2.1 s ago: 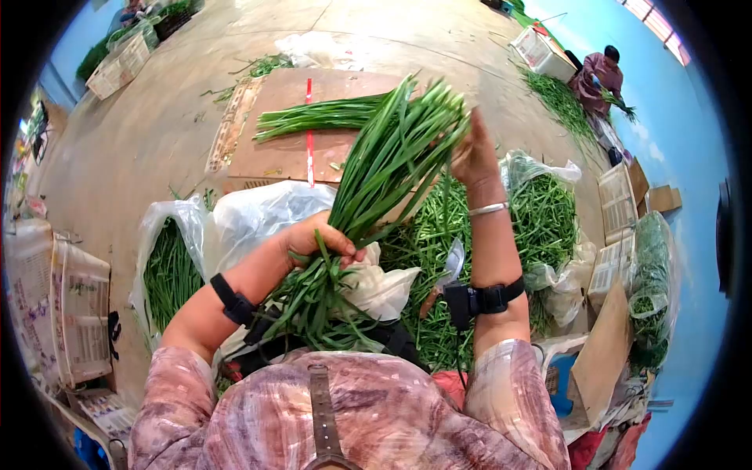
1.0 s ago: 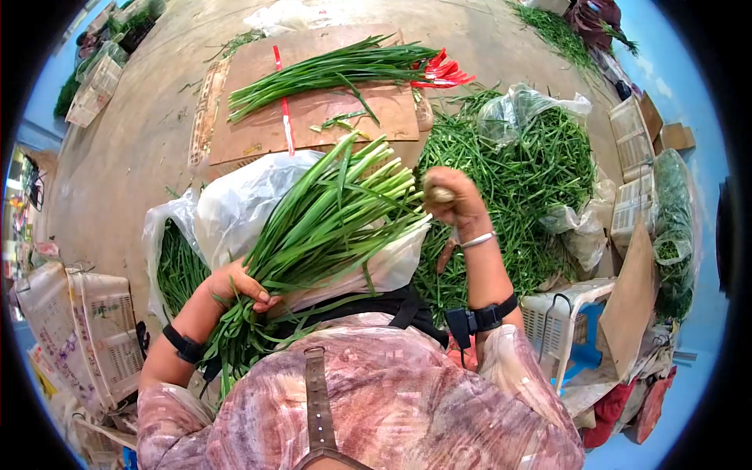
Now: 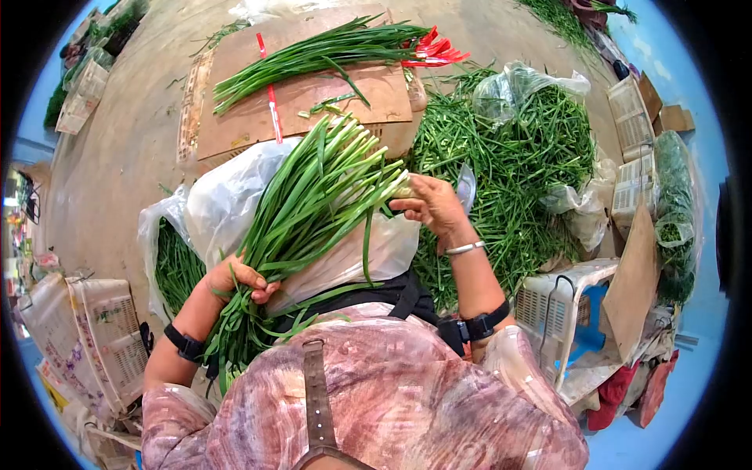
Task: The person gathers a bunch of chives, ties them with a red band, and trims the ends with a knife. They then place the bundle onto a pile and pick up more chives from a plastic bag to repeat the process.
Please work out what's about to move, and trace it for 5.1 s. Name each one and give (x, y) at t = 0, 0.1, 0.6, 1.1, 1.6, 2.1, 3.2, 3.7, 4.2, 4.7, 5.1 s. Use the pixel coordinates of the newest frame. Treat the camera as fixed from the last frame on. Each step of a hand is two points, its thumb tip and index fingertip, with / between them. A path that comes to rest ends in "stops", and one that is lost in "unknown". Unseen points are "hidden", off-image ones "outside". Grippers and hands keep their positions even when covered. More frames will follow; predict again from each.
large bunch of green chives: (300, 217) (299, 217) (299, 223) (305, 225) (300, 233) (281, 223) (271, 225) (269, 233) (275, 228) stops
left hand: (262, 280)/(282, 259) (262, 282)/(281, 259) (270, 289)/(287, 259) (281, 293)/(296, 271) (264, 282)/(268, 232) (231, 247)/(240, 200) (227, 236)/(235, 204) (222, 238)/(225, 205) (230, 237)/(230, 206) stops
right hand: (411, 175)/(401, 176) (396, 181)/(395, 187) (381, 173)/(386, 172) (372, 136)/(374, 135) (448, 125)/(441, 116) (396, 162)/(403, 130) (331, 128)/(332, 131) (359, 167)/(362, 171) (372, 167)/(366, 161) (342, 170)/(341, 171) (459, 147)/(461, 128)

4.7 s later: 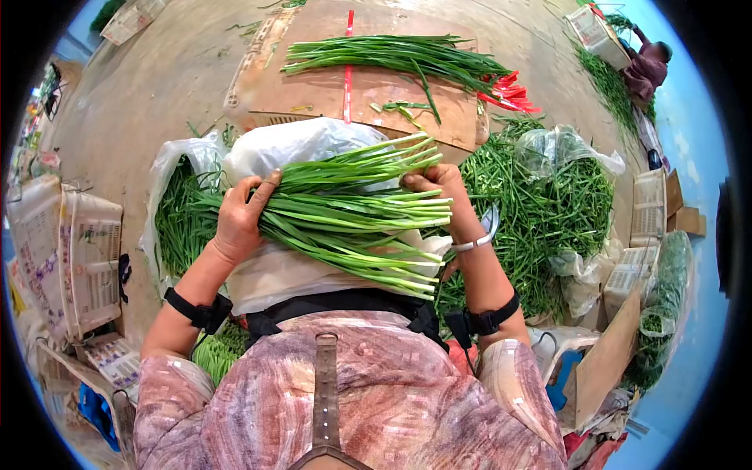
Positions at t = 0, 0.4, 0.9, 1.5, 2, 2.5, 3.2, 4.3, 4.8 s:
large bunch of green chives: (320, 209) (324, 208) (318, 214) (319, 211) (320, 212) (315, 180) (297, 252) (306, 251) (290, 246)
left hand: (272, 207)/(280, 169) (270, 202)/(286, 169) (268, 204)/(286, 174) (266, 205)/(287, 177) (268, 205)/(288, 177) (253, 191)/(277, 142) (287, 296)/(302, 286) (283, 298)/(302, 272) (264, 290)/(294, 269)
right hand: (406, 176)/(403, 177) (508, 192)/(514, 175) (435, 195)/(438, 195) (420, 191)/(419, 196) (477, 209)/(477, 216) (468, 141)/(465, 122) (407, 137)/(403, 126) (392, 162)/(381, 157) (457, 172)/(456, 163)

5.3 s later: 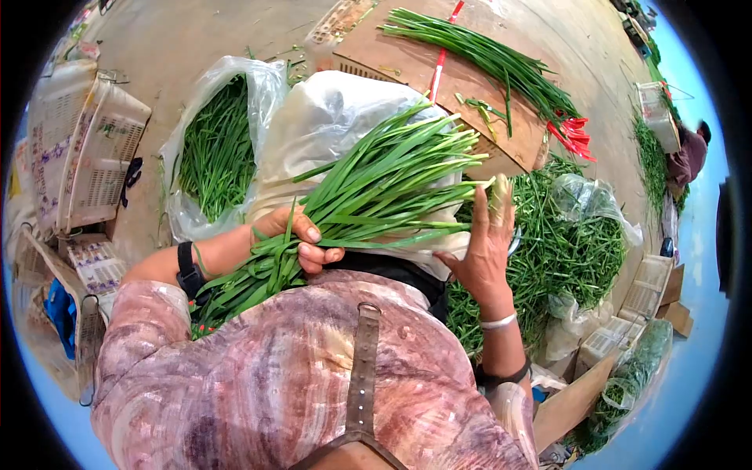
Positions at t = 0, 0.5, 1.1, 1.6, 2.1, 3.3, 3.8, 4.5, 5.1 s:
large bunch of green chives: (347, 202) (333, 209) (328, 222) (390, 141) (597, 216) (591, 54) (628, 176) (561, 203) (509, 227)
left hand: (312, 234)/(359, 229) (309, 251)/(339, 251) (314, 264)/(341, 224) (330, 4)/(384, 81) unknown
right hand: (442, 249)/(481, 182) (405, 161)/(375, 110) (389, 159)/(374, 124) (527, 145)/(540, 116) (554, 230)/(554, 204) (517, 75)/(531, 63) (595, 141)/(607, 136) (592, 256)/(587, 243) (598, 239)/(611, 229)

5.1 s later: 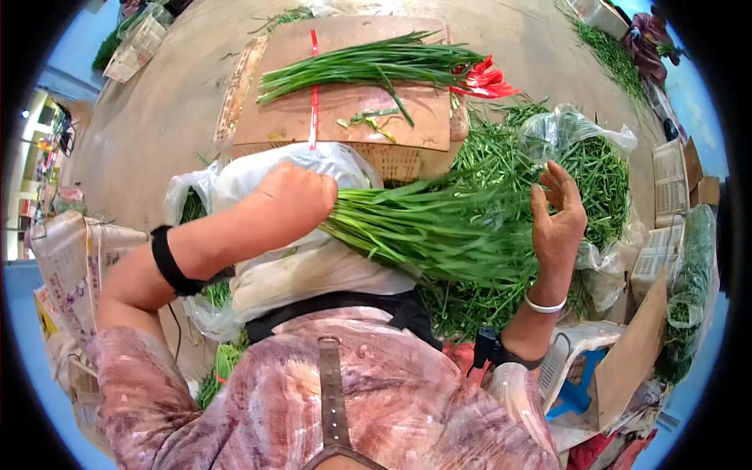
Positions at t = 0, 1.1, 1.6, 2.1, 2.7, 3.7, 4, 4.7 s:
large bunch of green chives: (417, 226) (349, 223) (356, 226) (365, 230) (357, 228) (339, 225) (344, 227) (351, 215)
left hand: (310, 195)/(313, 189) (292, 202)/(311, 170) (280, 211)/(321, 176) (275, 217)/(318, 192) (270, 221)/(310, 183) (262, 223)/(274, 191) (262, 222)/(274, 194) (282, 246)/(298, 233)
right hand: (538, 182)/(551, 159) (373, 205)/(373, 193) (446, 221)/(439, 218) (519, 247)/(523, 241) (418, 225)/(419, 221) (395, 252)/(395, 201) (455, 239)/(469, 196) (269, 271)/(250, 193)

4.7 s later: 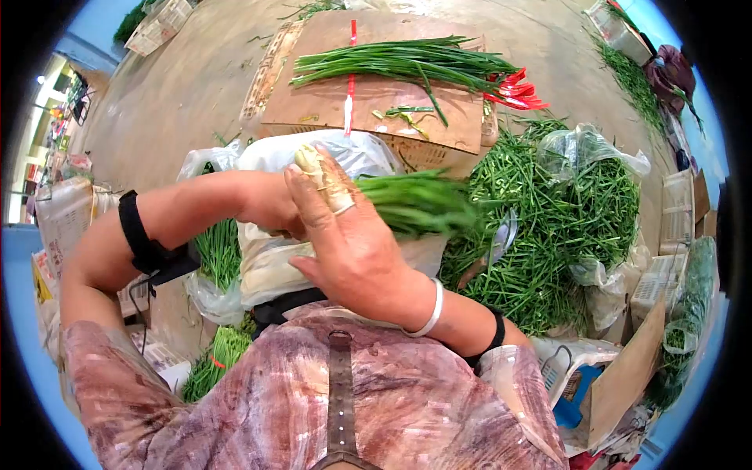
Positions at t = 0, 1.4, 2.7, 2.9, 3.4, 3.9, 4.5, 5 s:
large bunch of green chives: (394, 202) (329, 179) (353, 58) (351, 56) (345, 55) stops
left hand: (316, 227)/(334, 215) (275, 173)/(282, 155) (331, 63)/(342, 69) (332, 63)/(344, 69) (355, 75)/(361, 90) (194, 247)/(190, 250) (227, 268)/(209, 271) (216, 267)/(213, 272)
right hand: (302, 250)/(304, 162) (347, 208)/(336, 153) (356, 51)/(349, 39) (358, 52)/(342, 37) (340, 60)/(336, 33) (347, 36)/(341, 12) (360, 84)/(371, 72) (357, 93)/(364, 78)

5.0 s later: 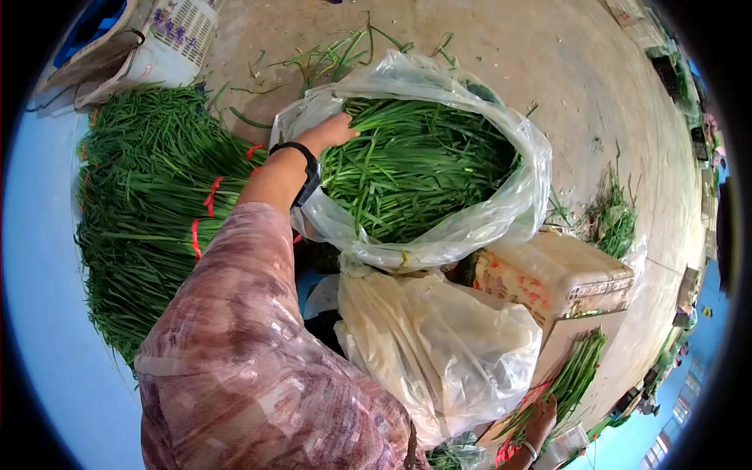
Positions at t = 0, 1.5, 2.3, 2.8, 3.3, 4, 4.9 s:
small bunch of green chives: (394, 120) (403, 126) (434, 179) (429, 189) (505, 250) (645, 419) (624, 427)
left hand: (358, 136)/(347, 120) (365, 130)/(360, 126) (419, 217)/(418, 227) (416, 233)/(411, 234) (425, 312)/(446, 263) (647, 442)/(660, 407) (619, 450)/(657, 429)
right hand: (539, 398)/(550, 392) (532, 401)/(541, 392) (420, 208)/(435, 205) (435, 225)/(450, 231) (480, 255)/(478, 237) (624, 409)/(643, 382) (626, 411)/(636, 406)

